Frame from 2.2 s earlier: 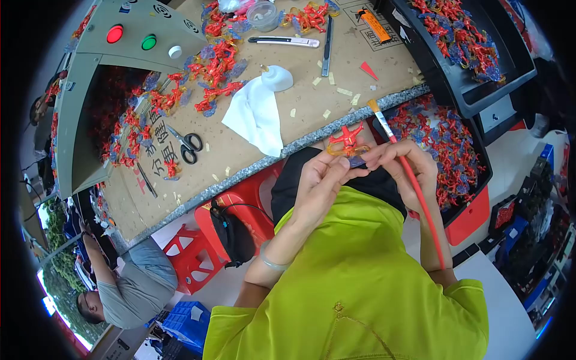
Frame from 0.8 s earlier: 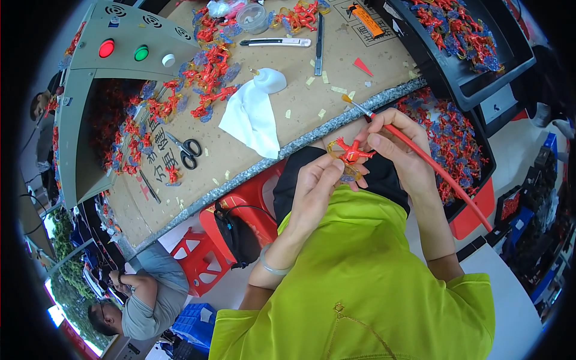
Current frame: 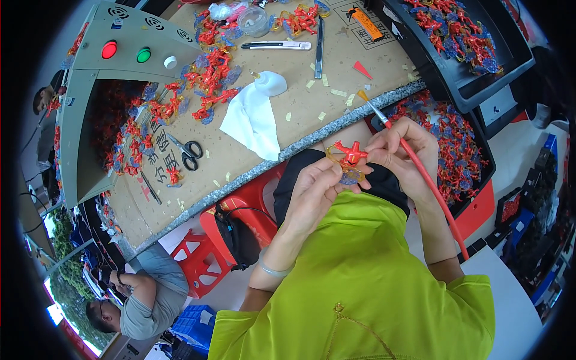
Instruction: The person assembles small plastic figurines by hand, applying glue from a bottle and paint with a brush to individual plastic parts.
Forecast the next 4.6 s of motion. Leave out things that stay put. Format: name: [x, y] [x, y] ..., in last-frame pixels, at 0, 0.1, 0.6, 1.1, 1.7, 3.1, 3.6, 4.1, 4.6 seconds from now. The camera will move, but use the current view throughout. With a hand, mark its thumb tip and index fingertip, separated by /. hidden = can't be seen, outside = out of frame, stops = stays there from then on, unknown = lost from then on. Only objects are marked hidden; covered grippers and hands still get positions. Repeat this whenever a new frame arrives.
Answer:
red-handled paintbrush: [419, 166] [419, 167] [448, 180] [461, 155] [416, 159] [459, 148] [447, 158] [417, 182] [418, 183]
left hand: [336, 163]/[361, 160] [342, 167]/[362, 159] [340, 164]/[348, 149] [342, 168]/[353, 158] [358, 176]/[343, 136] [353, 182]/[342, 146] [349, 179]/[345, 145] [346, 174]/[345, 141] [350, 180]/[342, 139]
right hand: [371, 150]/[390, 149] [373, 151]/[391, 149] [384, 178]/[382, 167] [392, 150]/[389, 142] [374, 144]/[389, 145] [390, 141]/[384, 142] [398, 131]/[395, 124] [365, 156]/[381, 150] [367, 159]/[385, 152]

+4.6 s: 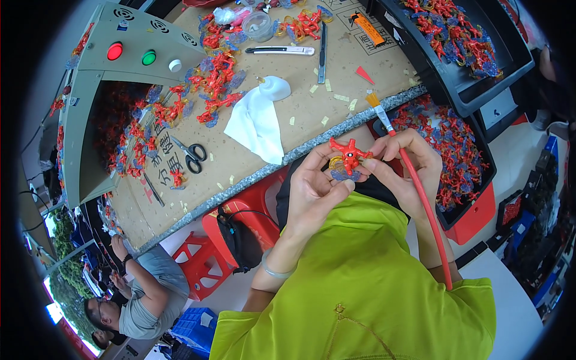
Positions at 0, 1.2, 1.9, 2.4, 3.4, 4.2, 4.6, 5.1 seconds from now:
red-handled paintbrush: [419, 185] [419, 164] [417, 165] [416, 164] [442, 188] [450, 202] [453, 160] [469, 197]
left hand: [353, 183]/[345, 143] [360, 185]/[333, 137] [355, 184]/[331, 150] [358, 189]/[331, 151] [350, 175]/[333, 142] [455, 110]/[466, 95] [376, 169]/[382, 162] [374, 182]/[379, 171]
right hand: [369, 163]/[387, 156] [376, 149]/[399, 148] [374, 152]/[398, 153] [375, 151]/[395, 151] [398, 150]/[397, 136] [461, 176]/[464, 176] [465, 145]/[471, 148] [472, 161]/[474, 167]

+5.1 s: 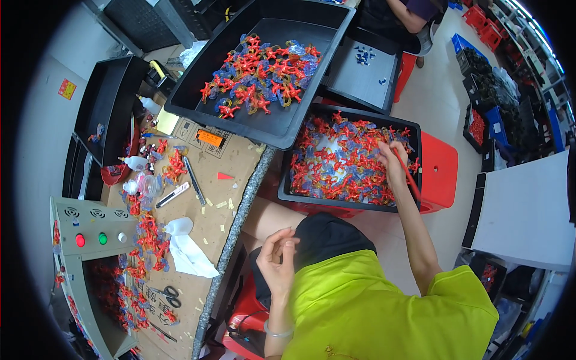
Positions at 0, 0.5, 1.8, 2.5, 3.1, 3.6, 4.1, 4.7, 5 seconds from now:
red-handled paintbrush: [407, 173] [341, 245] [292, 231] [299, 244] [294, 240] [297, 238] [256, 292] [279, 323] [302, 246]
red figurine with blue base: [382, 149] [283, 228] [268, 253] [266, 254] [264, 252] [261, 253] [256, 252] stops
left hand: [290, 242]/[288, 232] [288, 245]/[276, 224] [280, 262]/[262, 251] [282, 262]/[259, 251] [264, 261]/[263, 250] [264, 261]/[263, 253] [262, 260]/[252, 256] stops
right hand: [382, 144]/[389, 147] [301, 235]/[294, 228] [263, 237]/[258, 232] [268, 247]/[268, 237] [271, 246]/[274, 233] [270, 241]/[277, 232] [260, 325]/[254, 301] [244, 354]/[237, 339] [274, 254]/[267, 245]

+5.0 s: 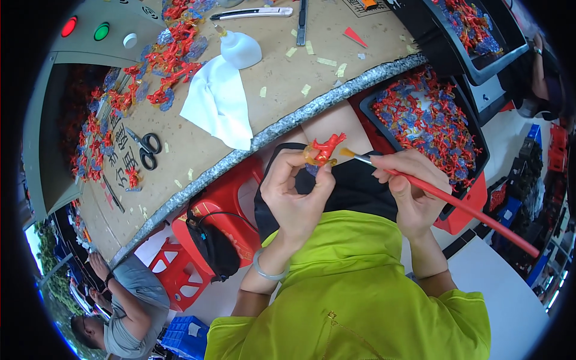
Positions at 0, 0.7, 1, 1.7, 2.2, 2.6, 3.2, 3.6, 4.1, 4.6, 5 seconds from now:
red-handled paintbrush: [438, 193] [454, 188] [406, 188] [403, 183] [423, 160] [415, 187] [420, 184] [427, 169] [426, 168] [443, 177] [416, 129]
red figurine with blue base: [322, 152] [332, 158] [334, 160] [336, 162] [354, 162] [342, 156] [342, 158] [354, 169] [356, 169] [357, 171] [353, 175]
left hand: [325, 165]/[314, 156] [331, 170]/[326, 161] [326, 170]/[328, 159] [337, 174]/[326, 150] [345, 186]/[347, 148] [345, 182]/[336, 151] [347, 185]/[336, 153] [356, 194]/[343, 159] [355, 194]/[345, 159] [361, 194]/[353, 147] [349, 179]/[353, 158]
right hand: [382, 177]/[379, 158] [391, 151]/[389, 146] [358, 159]/[370, 152] [351, 156]/[373, 149] [369, 149]/[395, 145] [365, 154]/[391, 156] [365, 150]/[392, 147] [365, 152]/[393, 148] [368, 153]/[394, 150] [442, 141]/[445, 150] [423, 113]/[430, 114]

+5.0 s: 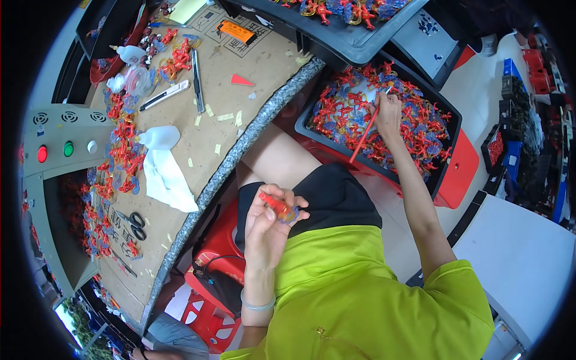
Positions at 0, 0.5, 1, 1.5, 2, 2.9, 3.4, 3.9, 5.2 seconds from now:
red-handled paintbrush: [371, 123] [417, 176] [425, 174] [393, 159] [405, 160] [194, 117] [215, 173] [270, 180] [300, 132]
red figurine with blue base: [280, 208] [283, 196] [344, 156] hidden hidden [188, 262] [197, 240] [206, 217] [204, 215]
red figurine with blue base: hidden [381, 142] [367, 135] [368, 121] [376, 123] [169, 235] [179, 199] [204, 179] [203, 181]
left hand: [273, 214]/[279, 192] [303, 190]/[303, 181] [361, 153]/[358, 122] [370, 128]/[370, 119] [370, 128]/[373, 128] [169, 244]/[177, 218] [182, 214]/[207, 197] [210, 204]/[218, 173] [220, 196]/[200, 178]
right hand: [373, 105]/[379, 103] [394, 131]/[413, 142] [377, 139]/[394, 138] [386, 126]/[399, 125] [385, 132]/[396, 127] [156, 98]/[159, 89] [186, 178]/[188, 160] [211, 161]/[231, 149] [216, 178]/[206, 171]

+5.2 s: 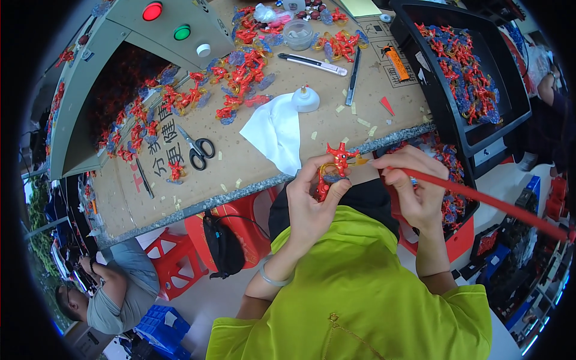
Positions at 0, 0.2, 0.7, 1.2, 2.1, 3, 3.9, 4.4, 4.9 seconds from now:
red-handled paintbrush: [459, 190] [442, 203] [432, 183] [421, 183] [424, 182] [468, 166] [436, 210] [422, 169] [485, 236]
red figurine with blue base: [323, 187] [322, 190] [326, 191] [328, 183] hidden [332, 196] hidden hidden hidden
red figurine with blue base: [339, 162] [343, 162] [348, 171] [353, 159] [348, 161] [354, 168] hidden hidden hidden
left hand: [350, 181]/[337, 158] [349, 180]/[337, 161] [358, 192]/[344, 170] [353, 185]/[341, 155] [341, 176]/[359, 178] [361, 189]/[341, 182] [505, 76]/[476, 55] [555, 230]/[544, 195] [535, 243]/[548, 204]
right hand: [384, 176]/[378, 166] [373, 183]/[370, 178] [390, 148]/[386, 141] [375, 160]/[396, 155] [390, 144]/[385, 127] [399, 163]/[396, 160] [444, 185]/[448, 183] [435, 164]/[443, 167] [488, 214]/[489, 212]

